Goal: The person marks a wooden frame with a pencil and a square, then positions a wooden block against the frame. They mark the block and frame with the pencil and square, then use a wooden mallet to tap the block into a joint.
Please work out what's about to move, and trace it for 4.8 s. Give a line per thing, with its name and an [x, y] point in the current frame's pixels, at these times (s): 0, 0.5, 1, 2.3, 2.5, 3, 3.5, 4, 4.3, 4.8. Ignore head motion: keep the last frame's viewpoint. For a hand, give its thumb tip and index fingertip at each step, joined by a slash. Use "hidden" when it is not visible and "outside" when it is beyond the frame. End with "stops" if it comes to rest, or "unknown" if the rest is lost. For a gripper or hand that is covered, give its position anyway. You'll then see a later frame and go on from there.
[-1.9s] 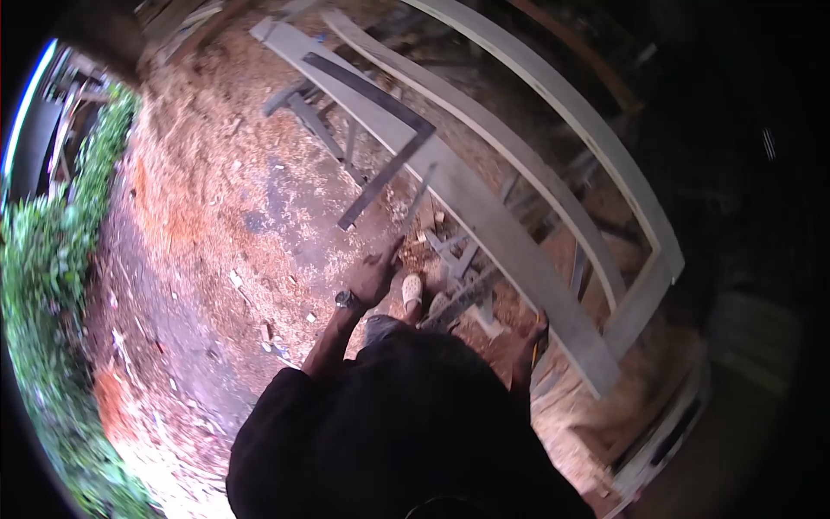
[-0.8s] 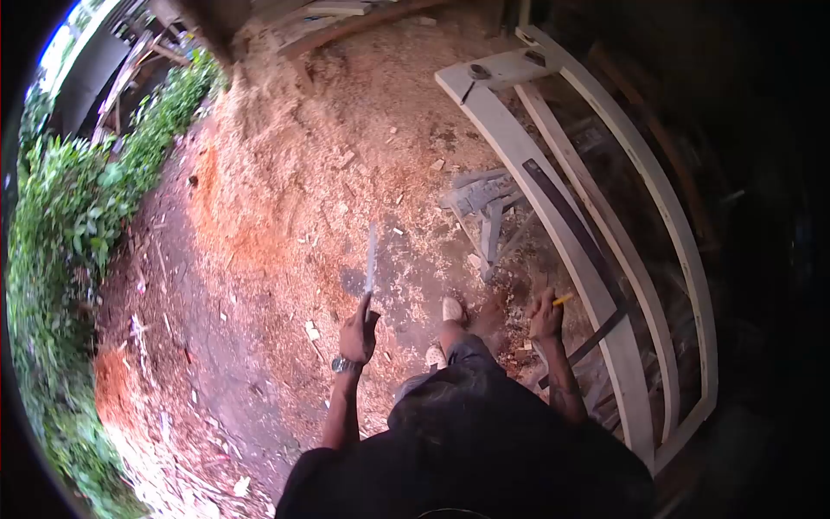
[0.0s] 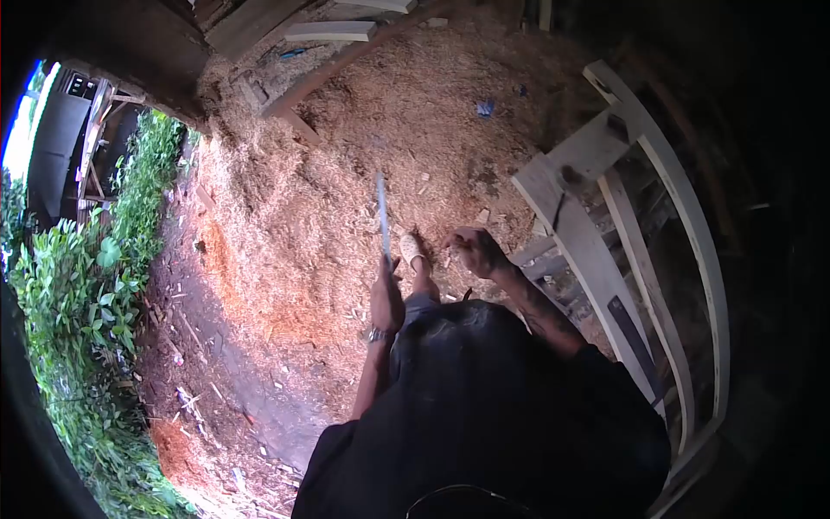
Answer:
small metal try square: [384, 223] [421, 74] outside [471, 125] [513, 97] [607, 141] [588, 196] [573, 215] [571, 238] [583, 247]
yellow pencil: [451, 249] [421, 109] hidden [457, 125] [500, 102] [582, 145] [567, 180] [554, 192] [554, 216] [567, 225]
pale rectangular wooden block: [329, 30] [329, 30] [329, 30] [344, 5] outside [512, 6] [636, 83] [652, 150] [637, 179] [628, 194]
left hand: [395, 280]/[383, 255] [388, 112]/[393, 82] [365, 39]/[355, 23] outside outside outside/[520, 1] [644, 81]/[643, 88] [666, 154]/[657, 163] [658, 190]/[642, 193] [651, 204]/[633, 205]
right hand: [449, 245]/[452, 246] [407, 105]/[405, 124] [433, 11]/[435, 19] [448, 122]/[442, 123] [490, 99]/[487, 104] [580, 136]/[571, 136] [572, 172]/[562, 168] [563, 184]/[554, 182] [564, 210]/[556, 205] [575, 218]/[568, 213]

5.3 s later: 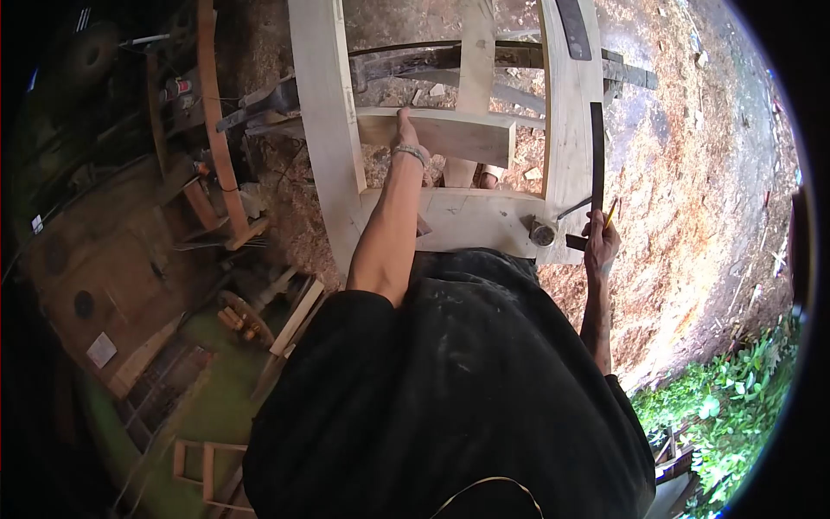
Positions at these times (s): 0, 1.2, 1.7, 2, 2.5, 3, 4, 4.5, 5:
small metal try square: [598, 169] [582, 145] [581, 131] [578, 124] [577, 123] [581, 131] [585, 139] stops
yellow pencil: [610, 215] [607, 185] [603, 168] [605, 151] [606, 155] [613, 160] [542, 220] [493, 152] [407, 98]
pale rectangular wooden block: [434, 135] [434, 152] [442, 166] [453, 157] [379, 145] [307, 224] [339, 225] stops
left hand: [403, 107]/[421, 114] [406, 117]/[424, 125] [425, 130]/[439, 140] [436, 115]/[448, 123] [377, 119]/[366, 124] [306, 221]/[283, 226] [345, 243]/[316, 226] [307, 284]/[312, 287] [380, 300]/[394, 300]
right hand: [599, 212]/[588, 215] [604, 180]/[603, 190] [602, 164]/[601, 173] [598, 158]/[600, 164] [598, 162]/[602, 164] [605, 161]/[607, 163] [534, 228]/[537, 229] [476, 145]/[467, 161] [395, 99]/[397, 117]

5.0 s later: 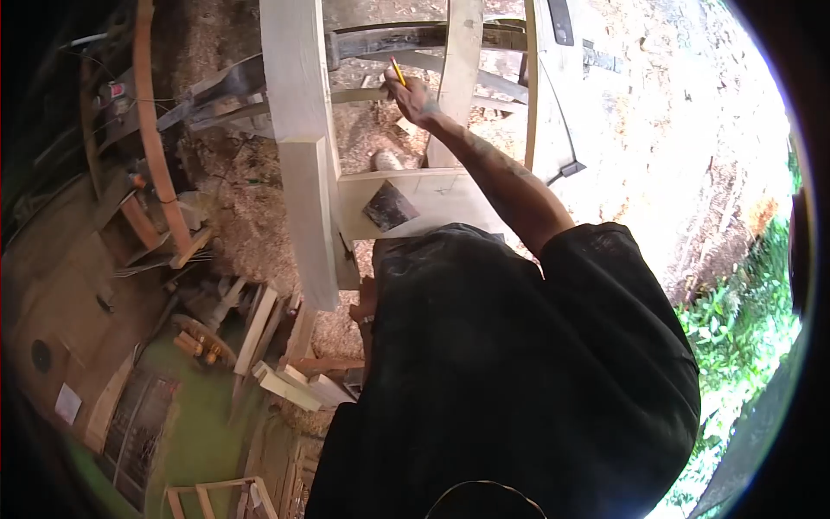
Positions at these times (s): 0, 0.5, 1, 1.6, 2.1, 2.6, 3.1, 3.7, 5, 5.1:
yellow pencil: [398, 73] [428, 61] [354, 47] [319, 70] [317, 248] hidden hidden hidden [403, 263] [402, 264]
left hand: [361, 297]/[375, 295] [379, 265]/[387, 254] [370, 220]/[379, 204] [387, 252]/[393, 249] [293, 252]/[305, 232] [375, 225]/[383, 211] [368, 225]/[377, 212] [366, 230]/[377, 218] [379, 243]/[386, 246] [380, 243]/[387, 247]
right hand: [388, 73]/[383, 94] [414, 60]/[404, 85] [342, 49]/[339, 73] [336, 69]/[338, 65] [357, 167]/[344, 162] [330, 66]/[327, 28] [330, 56]/[321, 18] [326, 47]/[324, 16] [328, 59]/[323, 23] [328, 60]/[322, 23]

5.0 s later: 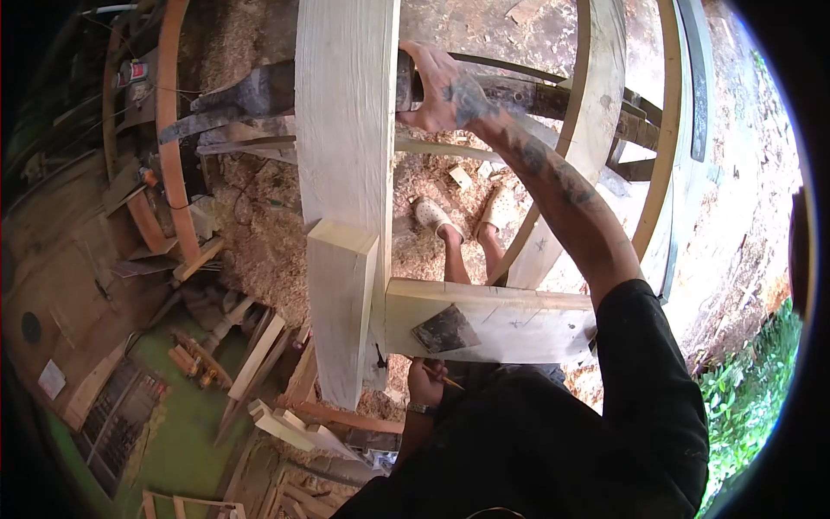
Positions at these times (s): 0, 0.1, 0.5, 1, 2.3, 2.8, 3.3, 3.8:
dark wooden mallet: [283, 88] [283, 87] [284, 89] [402, 84] hidden hidden [746, 117] [716, 107]
left hand: [420, 349]/[427, 354] [421, 349]/[428, 355] [419, 349]/[426, 355] [424, 353]/[433, 354] [436, 370]/[448, 375] [475, 398]/[483, 401] [500, 403]/[506, 403] [512, 396]/[517, 396]
right hand: [399, 105]/[400, 44] [398, 106]/[399, 44] [402, 105]/[404, 48] [436, 121]/[454, 58] unknown

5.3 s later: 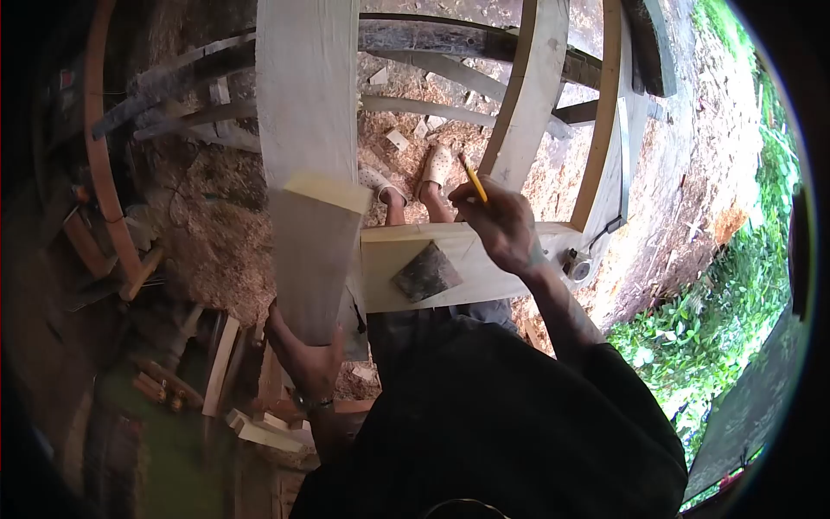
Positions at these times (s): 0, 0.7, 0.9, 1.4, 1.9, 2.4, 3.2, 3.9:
yellow pencil: [473, 179] [520, 104] [410, 86] [381, 86] [394, 75] [394, 161] [401, 129] [401, 121]
pale rectangular wooden block: [315, 259] [197, 259] [213, 231] [244, 187] [326, 128] [362, 130] [400, 113] [399, 102]
left hand: [335, 328]/[275, 299] [211, 302]/[170, 262] [225, 251]/[199, 205] [276, 194]/[268, 158] [274, 165]/[265, 140] [277, 151]/[271, 133] [207, 180]/[196, 167] [342, 113]/[356, 105]
right hand: [467, 203]/[459, 201] [498, 99]/[454, 124] [390, 98]/[383, 99] [357, 109]/[353, 108] [363, 92]/[367, 96] [401, 156]/[397, 128] [423, 129]/[403, 85] [424, 112]/[407, 73]

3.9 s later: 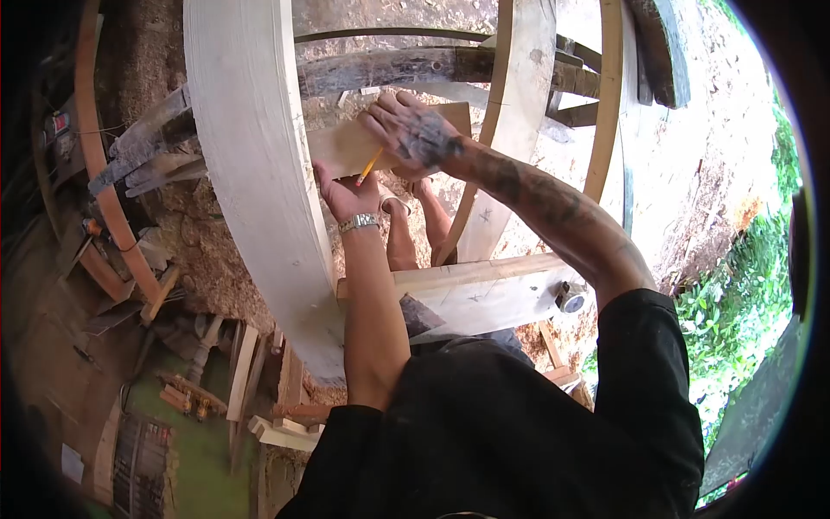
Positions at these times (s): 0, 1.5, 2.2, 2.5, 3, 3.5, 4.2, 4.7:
yellow pencil: [370, 166] [567, 137] [565, 136] [564, 136] [563, 135] [555, 140] hidden hidden
pale rectangular wooden block: [370, 140] [400, 130] [389, 133] [395, 134] [363, 153] [376, 132] [395, 128] [394, 129]
left hand: [310, 162]/[329, 145] [365, 137]/[370, 124] [362, 140]/[362, 132] [350, 145]/[350, 131] [293, 159]/[306, 145] [307, 137]/[306, 125] [349, 125]/[353, 118] [375, 126]/[367, 119]
right hand: [393, 153]/[369, 111] [549, 130]/[547, 133] [526, 131]/[512, 122] [526, 136]/[506, 137] [549, 142]/[532, 147] [545, 150]/[528, 155] [547, 123]/[517, 118] [525, 132]/[505, 130]

